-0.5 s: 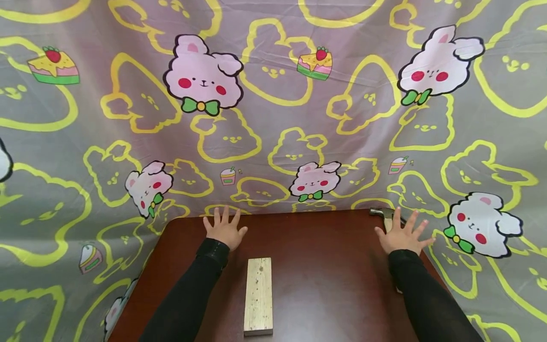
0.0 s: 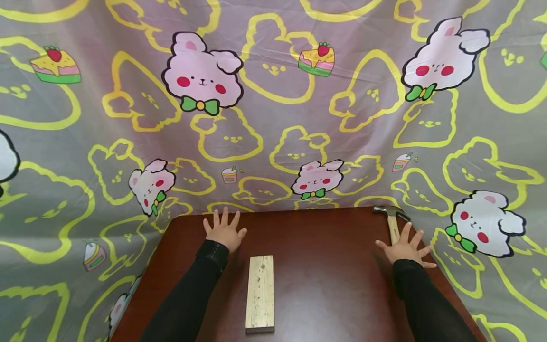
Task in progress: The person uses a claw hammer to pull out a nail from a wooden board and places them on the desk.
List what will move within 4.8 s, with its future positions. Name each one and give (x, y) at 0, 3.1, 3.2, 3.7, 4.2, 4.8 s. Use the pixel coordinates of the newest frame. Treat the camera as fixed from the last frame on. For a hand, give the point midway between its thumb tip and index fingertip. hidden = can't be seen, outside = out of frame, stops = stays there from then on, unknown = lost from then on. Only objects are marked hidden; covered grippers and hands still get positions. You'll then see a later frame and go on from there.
claw hammer with wooden handle: (395, 237) (397, 214) (394, 203) (351, 178) (303, 197) (281, 235)
left hand: (238, 220) (231, 224) (233, 221) (234, 210) (234, 200) (244, 206)
right hand: (389, 233) (396, 236) (394, 229) (362, 210) (337, 218) (323, 237)

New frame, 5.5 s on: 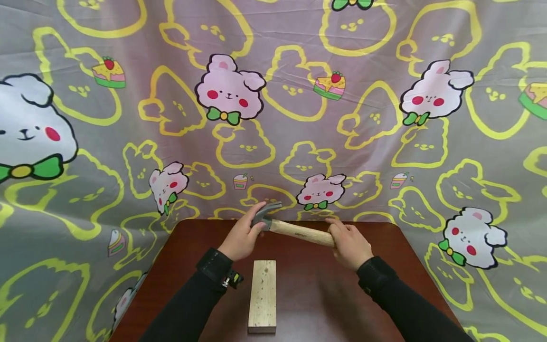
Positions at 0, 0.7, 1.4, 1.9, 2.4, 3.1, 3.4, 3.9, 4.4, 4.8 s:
claw hammer with wooden handle: (299, 232) (308, 200) (329, 212) (329, 217) (325, 228) (323, 234) (322, 236) (324, 239) (310, 257) (296, 258)
wooden board: (263, 295) (263, 295) (263, 295) (263, 295) (263, 295) (267, 295) (273, 293) (279, 294) (291, 299) (293, 298)
left hand: (261, 212) (243, 197) (258, 207) (269, 227) (255, 253) (252, 290) (257, 291) (264, 294) (274, 300) (276, 301)
right hand: (327, 242) (323, 228) (354, 188) (333, 195) (321, 210) (320, 214) (317, 215) (315, 220) (291, 239) (276, 245)

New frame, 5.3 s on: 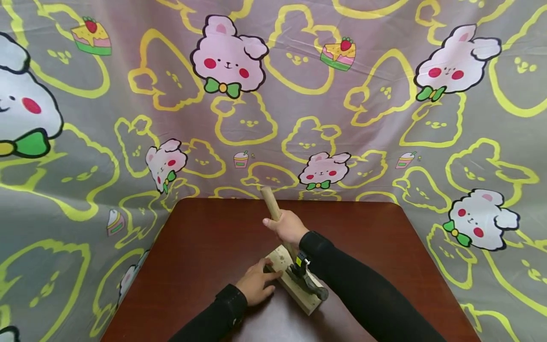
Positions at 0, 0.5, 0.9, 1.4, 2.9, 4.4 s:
right hand: (264, 224) (261, 220) (259, 215) (269, 217) (264, 193) (279, 199)

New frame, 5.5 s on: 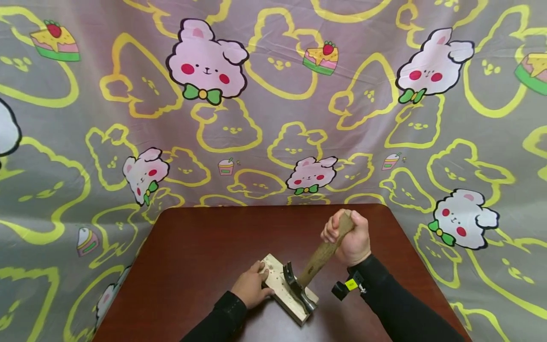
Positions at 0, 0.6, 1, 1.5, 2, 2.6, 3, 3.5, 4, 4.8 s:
claw hammer with wooden handle: (320, 258) (323, 266) (328, 245) (330, 240) (327, 243) (326, 244) (326, 248) (325, 249) (330, 250) (347, 237)
small metal nail: (285, 271) (280, 279) (283, 256) (279, 259) (274, 267) (276, 269) (278, 259) (279, 258) (264, 235) (237, 241)
left hand: (267, 281) (267, 282) (267, 281) (264, 271) (267, 245) (273, 257) (274, 259) (272, 262) (261, 234) (233, 240)
right hand: (337, 222) (341, 235) (352, 215) (362, 206) (357, 208) (352, 210) (351, 212) (340, 209) (332, 216) (354, 193)

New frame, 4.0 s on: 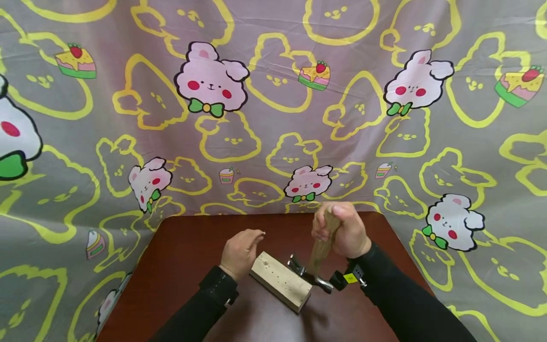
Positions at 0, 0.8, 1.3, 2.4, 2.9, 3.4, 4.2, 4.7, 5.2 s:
claw hammer with wooden handle: (322, 245) (338, 235) (339, 233) (336, 237) (334, 237) (339, 238) (325, 241) (319, 240) (318, 240)
small metal nail: (263, 235) (237, 243) (208, 267) hidden hidden hidden (176, 323) stops
left hand: (260, 236) (234, 242) (204, 269) (166, 318) unknown
right hand: (324, 214) (344, 195) (341, 193) (336, 196) (333, 198) (338, 198) (323, 202) stops

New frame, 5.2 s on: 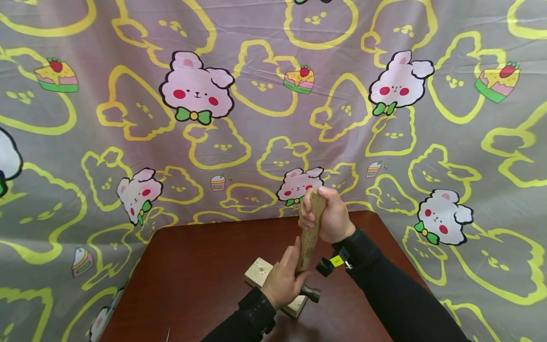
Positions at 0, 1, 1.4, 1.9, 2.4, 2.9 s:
claw hammer with wooden handle: (309, 242) (302, 248) (301, 251) (283, 259) (248, 269) hidden
left hand: (302, 255) (294, 260) (293, 263) (276, 267) (243, 275) unknown
right hand: (310, 202) (302, 197) (307, 199) (316, 195) (338, 183) unknown

